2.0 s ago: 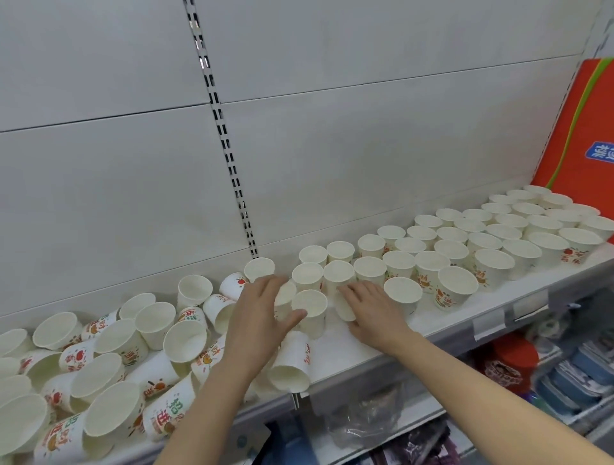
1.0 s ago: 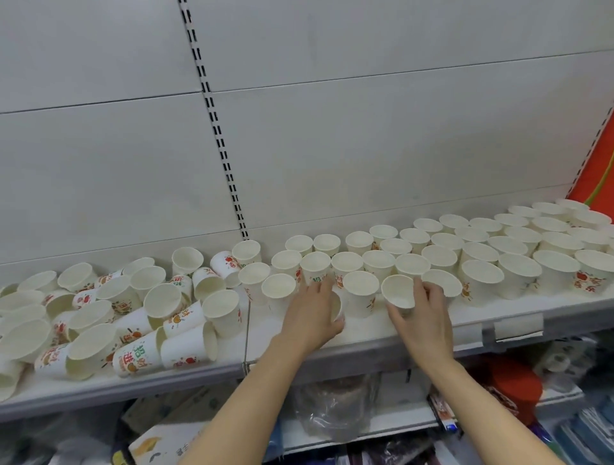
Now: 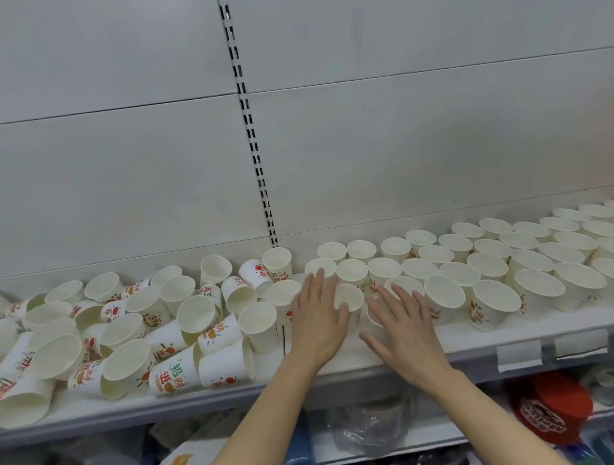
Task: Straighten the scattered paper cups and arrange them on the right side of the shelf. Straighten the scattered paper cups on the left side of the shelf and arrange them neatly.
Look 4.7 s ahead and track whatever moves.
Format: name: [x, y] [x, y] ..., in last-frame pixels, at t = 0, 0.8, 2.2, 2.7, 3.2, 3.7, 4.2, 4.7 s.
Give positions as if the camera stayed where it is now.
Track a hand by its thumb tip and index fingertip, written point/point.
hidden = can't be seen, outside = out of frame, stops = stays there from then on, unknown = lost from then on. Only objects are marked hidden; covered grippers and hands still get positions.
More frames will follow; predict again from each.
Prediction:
white printed paper cup: [376, 321] [389, 318] stops
white printed paper cup: [259, 325] [260, 323] [292, 334] [292, 334] [292, 334] [280, 323] [274, 315] [274, 315]
white printed paper cup: [237, 292] [243, 299] [238, 294] [255, 275] [263, 273] [267, 269] stops
white printed paper cup: [215, 269] [215, 269] [215, 269] [215, 269] [231, 271] [223, 267] stops
white printed paper cup: [196, 315] [196, 315] [196, 315] [196, 315] [196, 315] [196, 315] [220, 300] [232, 290]
white printed paper cup: [226, 364] [226, 364] [226, 364] [226, 364] [226, 364] [226, 364] [226, 364] [239, 356]
left hand: [343, 300]/[334, 273] [240, 286]/[240, 274] [215, 291]/[218, 290] [205, 265]/[205, 261] [214, 273]/[219, 274] [196, 304]/[196, 293] [204, 288]/[211, 291] [230, 283]/[236, 275]
right hand: [365, 331]/[370, 301] [262, 341]/[261, 329] [253, 285]/[246, 279] [269, 259]/[261, 257] [272, 254]/[276, 259] [256, 338]/[259, 324] [248, 338]/[263, 337] [257, 356]/[248, 355]

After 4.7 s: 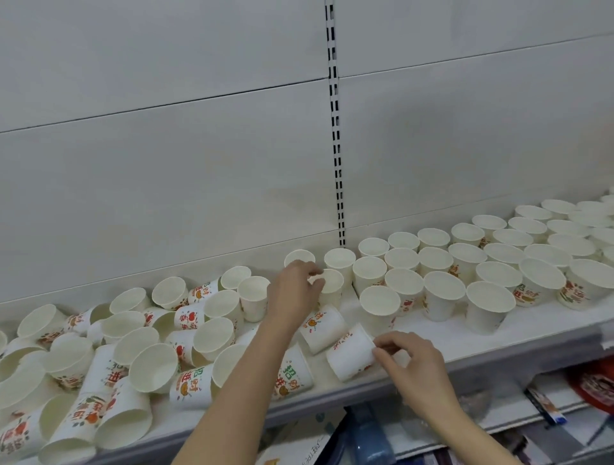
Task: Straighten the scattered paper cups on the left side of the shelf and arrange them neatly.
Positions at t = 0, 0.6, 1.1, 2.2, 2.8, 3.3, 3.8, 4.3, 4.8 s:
white printed paper cup: [379, 307] [379, 307] [394, 308] [391, 313] stops
white printed paper cup: [353, 353] [426, 315] [439, 325] stops
white printed paper cup: [322, 329] [350, 316] stops
white printed paper cup: [288, 290] [288, 290] [301, 294] [308, 286] stops
white printed paper cup: [293, 372] [293, 372] [293, 372] [293, 372] [293, 372] [293, 372] [283, 375] [310, 327] [317, 327]
white printed paper cup: [253, 296] [253, 296] [253, 296] [253, 295] [279, 276] stops
white printed paper cup: [235, 278] [235, 278] [235, 278] [236, 278] [251, 279] stops
white printed paper cup: hidden [262, 337] [262, 337] [262, 337] [262, 337] [268, 330] [280, 316] [269, 323] [269, 323]
white printed paper cup: [230, 366] [230, 366] [230, 366] [230, 366] [230, 366] [230, 366] [230, 366] [239, 378] [270, 354]
left hand: [319, 279]/[322, 270] [353, 328]/[341, 321] [293, 297]/[305, 280] [232, 285]/[235, 272] [254, 282]/[258, 283] [278, 336]/[285, 301] [292, 323]/[281, 289] [265, 342]/[245, 305] [288, 362]/[278, 359]
right hand: [375, 351]/[372, 350] [426, 327]/[422, 320] [349, 342]/[342, 309] [268, 309]/[261, 290] [289, 299]/[285, 298] [284, 359]/[306, 333] [275, 400]/[290, 344] [304, 349]/[311, 315] [290, 380]/[285, 335]

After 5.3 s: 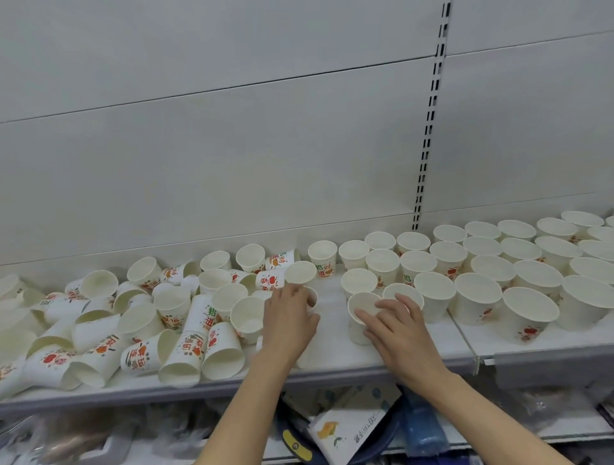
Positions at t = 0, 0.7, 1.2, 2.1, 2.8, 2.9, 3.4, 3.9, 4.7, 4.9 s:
white printed paper cup: [365, 314] [367, 279] [370, 278] hidden hidden hidden hidden hidden hidden hidden
white printed paper cup: [305, 300] [331, 287] [331, 287] [331, 287] [331, 287] [331, 287] [331, 287] hidden hidden hidden
white printed paper cup: [300, 275] [305, 273] [314, 274] [314, 274] [314, 274] [314, 274] [314, 274] [314, 274] hidden hidden
white printed paper cup: [286, 343] [286, 343] [286, 343] [334, 337] [446, 320] [444, 319] [445, 323] stops
white printed paper cup: hidden hidden hidden [307, 315] [322, 319] [322, 319] [321, 317] [295, 316] stops
white printed paper cup: hidden hidden [216, 337] [216, 337] [216, 337] [224, 337] [257, 334] [253, 323] stops
white printed paper cup: [271, 280] [271, 280] [271, 280] [271, 280] [271, 280] [271, 280] [271, 280] [271, 280] [284, 279] [279, 277]
white printed paper cup: hidden hidden hidden [230, 300] [230, 300] [230, 300] [230, 300] [230, 303] [230, 318] [230, 318]
left hand: [314, 307]/[312, 294] [306, 290]/[306, 255] [298, 289]/[303, 255] [319, 323]/[315, 288] [284, 347]/[279, 314] [270, 344]/[262, 312] [279, 329]/[264, 314] [248, 279]/[251, 282] [279, 282]/[282, 279] [273, 281]/[272, 278]
right hand: [371, 324]/[363, 309] [354, 312]/[353, 287] [345, 313]/[347, 292] [326, 350]/[323, 337] [429, 327]/[438, 310] [417, 323]/[430, 303] [294, 313]/[293, 309] [276, 296]/[289, 303] [295, 270]/[300, 273] [297, 246]/[301, 251]

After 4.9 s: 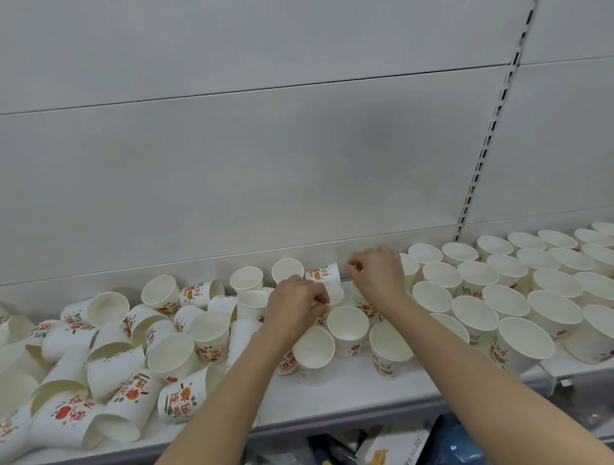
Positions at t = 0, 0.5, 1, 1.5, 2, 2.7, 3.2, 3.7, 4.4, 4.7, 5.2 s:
white printed paper cup: [329, 296] [324, 309] [324, 309] [324, 309] [324, 309] hidden hidden hidden hidden hidden hidden
white printed paper cup: [323, 275] [322, 276] [335, 273] [343, 272] [343, 272] [343, 272] hidden hidden hidden hidden hidden
white printed paper cup: [288, 271] [288, 271] [288, 271] [283, 273] [288, 267] [312, 269] hidden hidden hidden hidden hidden
white printed paper cup: [280, 299] [280, 299] [290, 306] [287, 302] [290, 298] [303, 295] [303, 307] hidden hidden hidden hidden
white printed paper cup: [247, 280] [247, 280] [247, 280] [247, 280] [247, 280] [247, 280] [247, 280] [273, 277] [283, 281] stops
white printed paper cup: [246, 344] [246, 344] [246, 344] [246, 344] [246, 344] [246, 344] [246, 344] [246, 344] [247, 342] [249, 328] [252, 340]
white printed paper cup: [237, 398] [237, 398] [237, 398] [237, 398] [237, 398] [237, 398] [237, 398] [237, 398] [237, 398] [235, 395] [370, 402]
left hand: [326, 302]/[325, 299] [332, 308]/[334, 308] [305, 296]/[307, 290] [277, 295]/[286, 289] [279, 299]/[293, 299] [287, 300]/[293, 277] [260, 314]/[260, 310] [250, 308]/[250, 306] [250, 329]/[257, 316] [247, 329]/[247, 327] [269, 359]/[264, 331]
right hand: [348, 262]/[350, 267] [335, 268]/[339, 270] [342, 276]/[342, 281] [299, 278]/[288, 274] [305, 281]/[303, 284] [310, 292]/[304, 293] [274, 281]/[267, 282] [285, 286]/[285, 291] [229, 438]/[236, 396] [250, 388]/[246, 382] [389, 385]/[381, 374]

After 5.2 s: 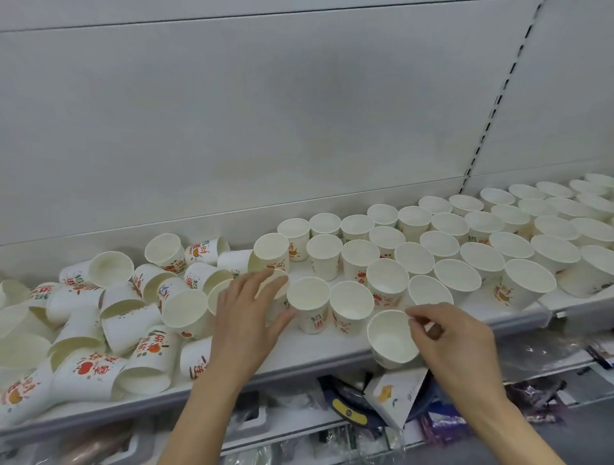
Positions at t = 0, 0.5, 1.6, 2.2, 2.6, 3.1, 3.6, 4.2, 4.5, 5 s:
white printed paper cup: [309, 303] [315, 288] hidden hidden hidden hidden hidden hidden hidden hidden
white printed paper cup: [393, 338] [381, 311] [377, 312] [377, 312] [377, 312] [377, 312] hidden hidden hidden hidden
white printed paper cup: [197, 359] [197, 359] [235, 345] [264, 319] [258, 320] [267, 321] [267, 321] [267, 321] [267, 321] hidden
white printed paper cup: [240, 263] [240, 263] [240, 263] [236, 261] [238, 244] [216, 239] stops
white printed paper cup: [207, 252] [207, 252] [207, 252] [207, 252] [207, 252] [217, 255] [213, 241] [202, 244] stops
white printed paper cup: [207, 279] [207, 279] [207, 279] [207, 279] [207, 279] [207, 279] [208, 276] [217, 267] [204, 267] [213, 260]
left hand: [294, 305]/[285, 281] [343, 313]/[311, 270] [245, 371]/[237, 322] [238, 266]/[255, 236] [259, 258]/[254, 226] [214, 238]/[204, 241] [185, 233]/[186, 230] [173, 293]/[176, 288] [187, 288]/[182, 278] [189, 266]/[192, 278]
right hand: [412, 322]/[405, 312] [369, 345]/[370, 301] [245, 370]/[253, 338] [266, 339]/[267, 324] [251, 307]/[268, 276] [248, 276]/[253, 261] [227, 262]/[220, 261] [234, 249]/[232, 253] [206, 255]/[211, 257] [212, 349]/[193, 314]

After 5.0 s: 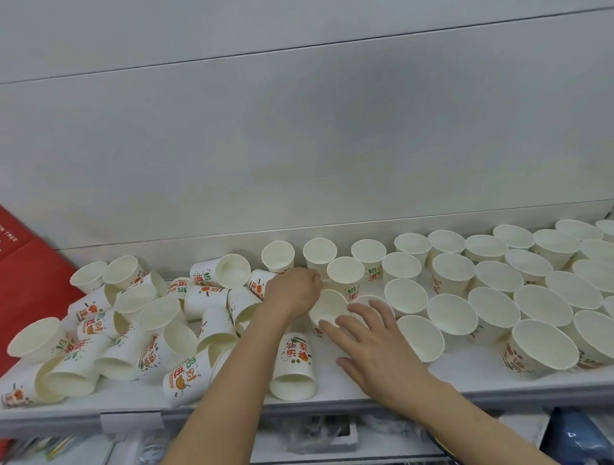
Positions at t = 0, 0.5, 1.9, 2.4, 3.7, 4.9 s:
white printed paper cup: [369, 311] [410, 298] hidden hidden hidden hidden
white printed paper cup: [328, 310] [339, 329] [336, 297] [344, 297] [344, 297] hidden
white printed paper cup: [303, 286] [317, 278] [309, 284] [309, 284] [309, 284] hidden
white printed paper cup: [294, 367] [294, 367] [332, 345] [334, 327] [343, 339] hidden
white printed paper cup: hidden hidden [243, 375] [243, 375] [306, 371] [303, 351]
white printed paper cup: hidden hidden [250, 349] [250, 349] [282, 333] [266, 318]
left hand: [315, 274]/[314, 287] [326, 291]/[307, 266] [321, 314]/[320, 325] [215, 413]/[246, 355] [263, 318]/[264, 322] [241, 295]/[251, 280]
right hand: [344, 362]/[328, 325] [365, 334]/[350, 330] [347, 299]/[338, 291] [326, 352]/[316, 322] [278, 390]/[323, 343] [291, 254]/[275, 246]

